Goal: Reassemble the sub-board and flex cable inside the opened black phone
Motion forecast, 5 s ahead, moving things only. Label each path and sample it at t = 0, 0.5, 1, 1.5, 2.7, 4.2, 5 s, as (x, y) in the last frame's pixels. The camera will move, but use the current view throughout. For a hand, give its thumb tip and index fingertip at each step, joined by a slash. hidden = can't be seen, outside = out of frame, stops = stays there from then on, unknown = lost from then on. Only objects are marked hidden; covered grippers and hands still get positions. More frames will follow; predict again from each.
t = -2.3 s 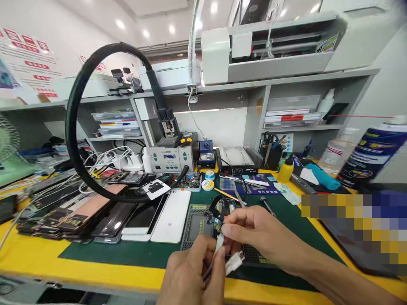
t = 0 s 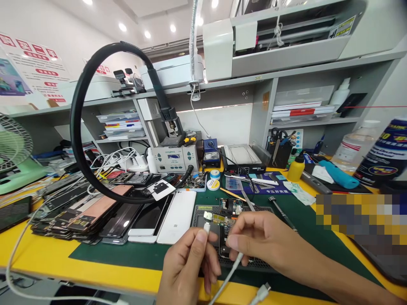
small blue sub-board with black flex cable: (216, 218) (220, 222) (222, 223) (221, 223) (224, 224) (227, 227) (226, 228)
white multi-head USB cable: (206, 233) (209, 235) (211, 235) (211, 235) (219, 243) (221, 246) (222, 247)
left hand: (209, 228)/(216, 241) (212, 230)/(220, 244) (213, 229)/(222, 244) (214, 232)/(222, 244) (224, 243)/(226, 252) (221, 247)/(231, 252) (225, 249)/(230, 258)
right hand: (226, 246)/(233, 245) (226, 241)/(231, 245) (225, 236)/(233, 242) (225, 232)/(229, 233) (228, 237)/(227, 235) (230, 231)/(238, 237) (229, 235)/(236, 246)

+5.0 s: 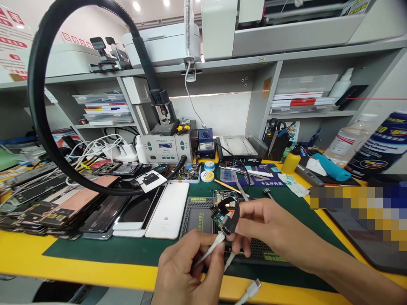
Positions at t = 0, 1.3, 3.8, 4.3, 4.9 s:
white multi-head USB cable: (216, 243) (215, 236) (218, 243) (217, 228) (215, 228)
silver perforated curved tweezers: (242, 190) (242, 190) (278, 155) (266, 170) (252, 186)
left hand: (220, 244)/(224, 253) (221, 236)/(220, 251) (218, 233)/(211, 248) (224, 228)/(215, 239) (220, 231)/(211, 238)
right hand: (225, 230)/(231, 241) (225, 230)/(228, 239) (270, 169)/(274, 169) (257, 176)/(252, 176) (243, 191)/(240, 197)

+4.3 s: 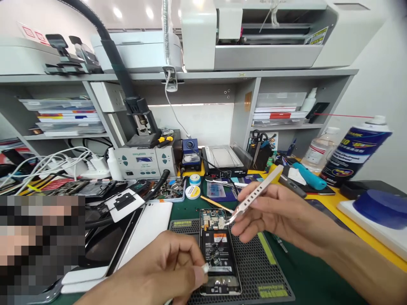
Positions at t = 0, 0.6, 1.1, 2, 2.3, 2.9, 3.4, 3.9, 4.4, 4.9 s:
small blue sub-board with black flex cable: (215, 255) (210, 253) (209, 254) (208, 253) (209, 252) (209, 253) (208, 252) (208, 250) stops
silver perforated curved tweezers: (256, 194) (242, 215) (239, 216) (240, 215) (240, 215) stops
left hand: (212, 270)/(201, 284) (208, 271)/(197, 282) (209, 274)/(196, 286) (210, 274)/(196, 284) (207, 270)/(196, 279) (207, 270)/(196, 280) (209, 272)/(195, 281) (208, 270)/(196, 278) (207, 270)/(195, 277) (207, 279)/(196, 279)
right hand: (246, 200)/(240, 200) (231, 220)/(229, 226) (230, 218)/(229, 225) (230, 218)/(229, 226) (230, 219)/(230, 227) (229, 220)/(228, 228) (228, 219)/(226, 226) (228, 218)/(229, 225) stops

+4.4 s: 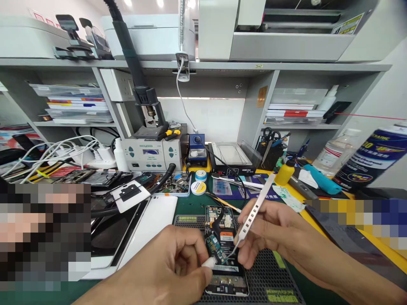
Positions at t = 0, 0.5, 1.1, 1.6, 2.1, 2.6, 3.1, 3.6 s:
left hand: (215, 270)/(202, 276) (216, 280)/(204, 278) stops

